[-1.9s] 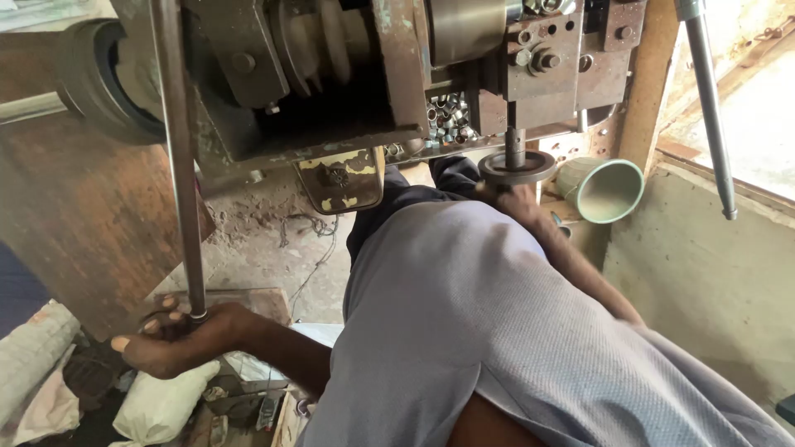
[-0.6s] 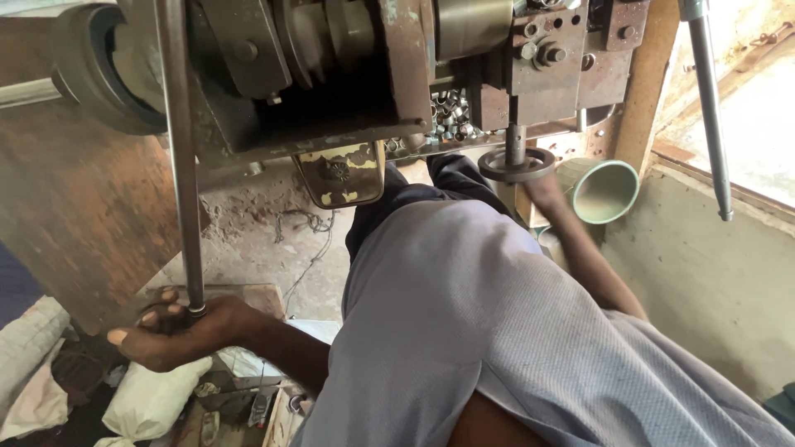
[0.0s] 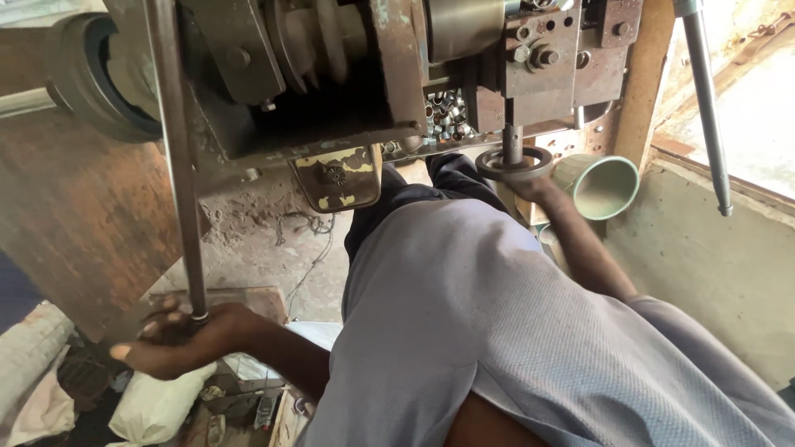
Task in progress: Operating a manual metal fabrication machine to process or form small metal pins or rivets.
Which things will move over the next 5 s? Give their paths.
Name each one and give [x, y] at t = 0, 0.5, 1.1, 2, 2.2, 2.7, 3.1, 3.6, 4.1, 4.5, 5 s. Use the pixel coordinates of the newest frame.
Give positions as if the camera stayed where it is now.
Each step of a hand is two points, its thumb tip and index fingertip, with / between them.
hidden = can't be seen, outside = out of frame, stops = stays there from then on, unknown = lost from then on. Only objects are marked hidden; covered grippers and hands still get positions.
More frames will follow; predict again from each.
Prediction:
left hand: [154, 329]/[112, 351] [157, 335]/[114, 344] [160, 332]/[114, 339] [160, 312]/[119, 344] [184, 304]/[141, 348] [157, 323]/[118, 344] [157, 334]/[113, 347] [161, 325]/[124, 349] [163, 311]/[119, 338] [194, 313]/[155, 345] [153, 326]/[117, 340]
right hand: [497, 164]/[484, 164] [483, 183]/[486, 175] [576, 143]/[532, 149] [521, 198]/[503, 206] [494, 177]/[496, 169] [531, 178]/[517, 172] [547, 159]/[516, 167] [577, 148]/[530, 152] [537, 170]/[526, 168] [507, 169]/[497, 163] [528, 171]/[522, 159]

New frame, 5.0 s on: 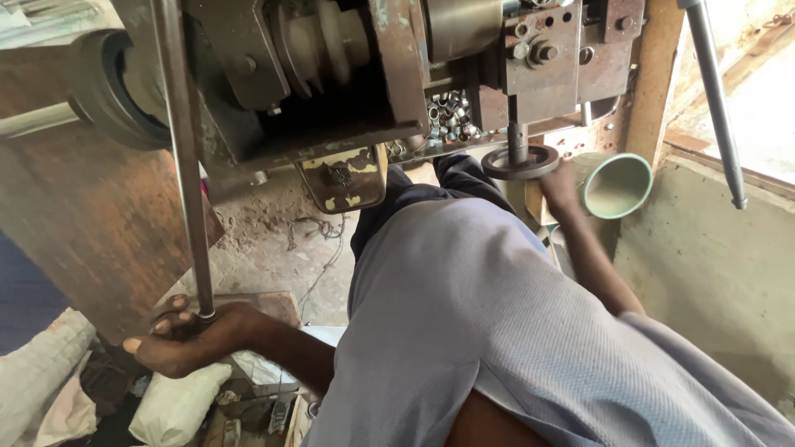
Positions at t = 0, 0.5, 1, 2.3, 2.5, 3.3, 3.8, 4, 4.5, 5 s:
left hand: [166, 329]/[132, 343] [174, 331]/[133, 344] [172, 334]/[131, 343] [176, 339]/[132, 346] [172, 340]/[130, 345] [180, 332]/[137, 343] [185, 316]/[146, 349] [188, 326]/[152, 350] [183, 328]/[146, 341] [180, 325]/[141, 337]
right hand: [532, 171]/[527, 159] [582, 145]/[538, 149] [504, 167]/[499, 175] [495, 177]/[496, 177] [550, 160]/[524, 169] [502, 173]/[502, 188] [489, 185]/[487, 182] [514, 169]/[503, 163] [525, 173]/[518, 167] [588, 149]/[544, 153]

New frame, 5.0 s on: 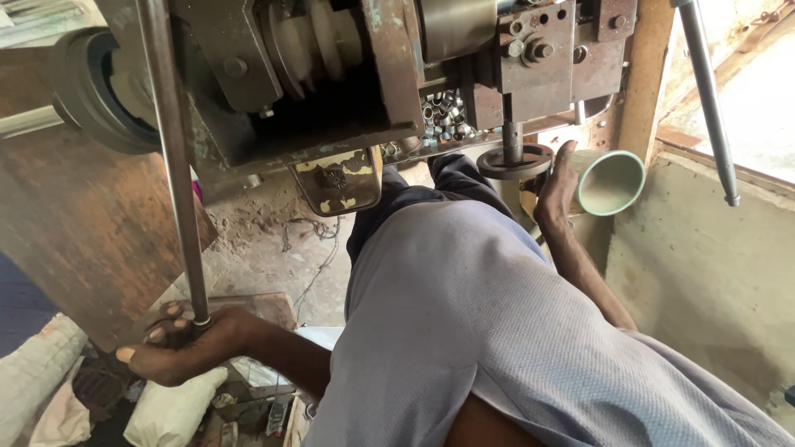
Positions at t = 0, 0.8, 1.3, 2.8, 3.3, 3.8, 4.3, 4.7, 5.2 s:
left hand: [165, 336]/[124, 351] [168, 333]/[124, 350] [179, 325]/[138, 369] [164, 340]/[122, 365] [152, 371]/[114, 354] [146, 373]/[153, 335] [173, 348]/[126, 361] [148, 369]/[132, 332] [149, 374]/[125, 340]
right hand: [576, 144]/[533, 148] [500, 167]/[497, 170] [495, 172]/[489, 157] [571, 150]/[527, 158] [539, 183]/[528, 195] [491, 182]/[486, 181] [483, 189]/[481, 181] [577, 152]/[533, 160] [517, 170]/[506, 176]

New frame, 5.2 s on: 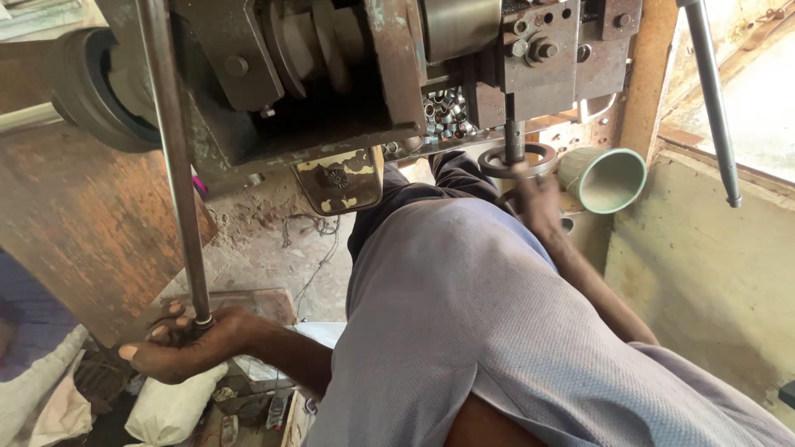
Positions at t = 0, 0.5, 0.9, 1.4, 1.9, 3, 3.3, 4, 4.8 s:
long steel lever: [178, 161] [169, 165] [172, 163] [176, 159] [172, 161] [177, 170] [165, 172] [164, 161] [159, 162]
left hand: [146, 362]/[122, 328] [122, 359]/[156, 331] [119, 353]/[150, 321] [139, 359]/[126, 327] [131, 365]/[159, 326] [141, 362]/[181, 337] [123, 367]/[155, 336] [109, 358]/[156, 341] [115, 359]/[150, 335]
right hand: [520, 161]/[508, 169] [495, 191]/[486, 187] [483, 171]/[477, 166] [485, 184]/[486, 181] [579, 145]/[541, 168] [486, 171]/[481, 173] [475, 183]/[474, 181] [566, 146]/[532, 168] [466, 168]/[476, 186]

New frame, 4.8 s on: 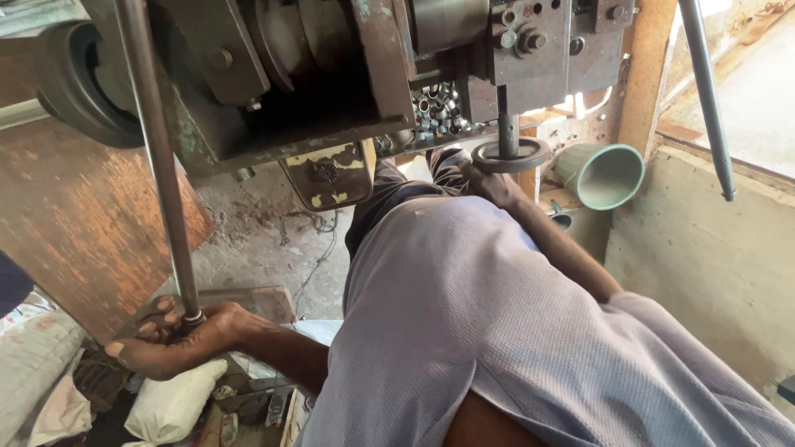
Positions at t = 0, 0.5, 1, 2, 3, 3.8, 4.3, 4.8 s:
left hand: [118, 352]/[152, 329] [130, 355]/[174, 338] [104, 350]/[148, 328] [114, 356]/[160, 335] [125, 354]/[176, 343] [130, 365]/[116, 336] [139, 364]/[118, 330] [127, 355]/[140, 315]
right hand: [465, 165]/[476, 184] [498, 163]/[490, 162] [517, 179]/[504, 173] [574, 135]/[532, 156] [498, 156]/[491, 152] [550, 146]/[523, 175] [572, 127]/[527, 144] [504, 157]/[497, 169]

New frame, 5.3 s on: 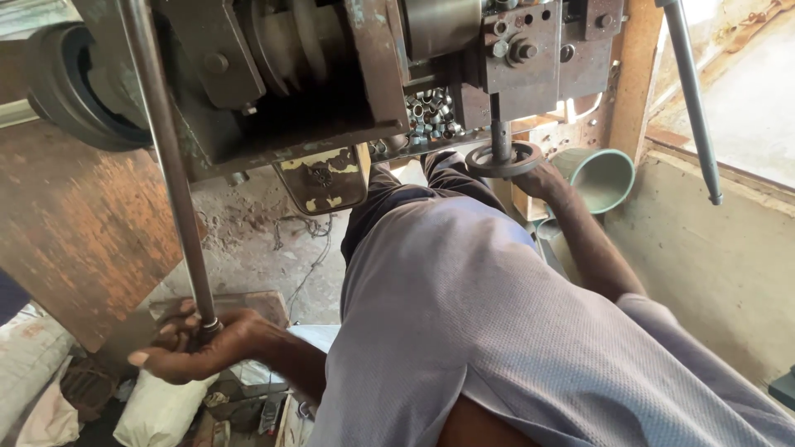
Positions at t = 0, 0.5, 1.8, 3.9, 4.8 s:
long steel lever: [170, 164] [186, 162] [218, 172] hidden [206, 75]
metal handwheel: [503, 159] [509, 162] [485, 168] [457, 158] [457, 158]
slim grey lever handle: [694, 101] [694, 101] [694, 101] [535, 61] [602, 194]
left hand: [132, 361]/[180, 340] [161, 347]/[170, 324] [243, 259]/[255, 250] [616, 224]/[637, 177] [216, 117]/[162, 67]
right hand: [488, 165]/[486, 156] [481, 177]/[485, 171] [469, 184]/[465, 177] [500, 65]/[505, 71] [585, 167]/[589, 177]

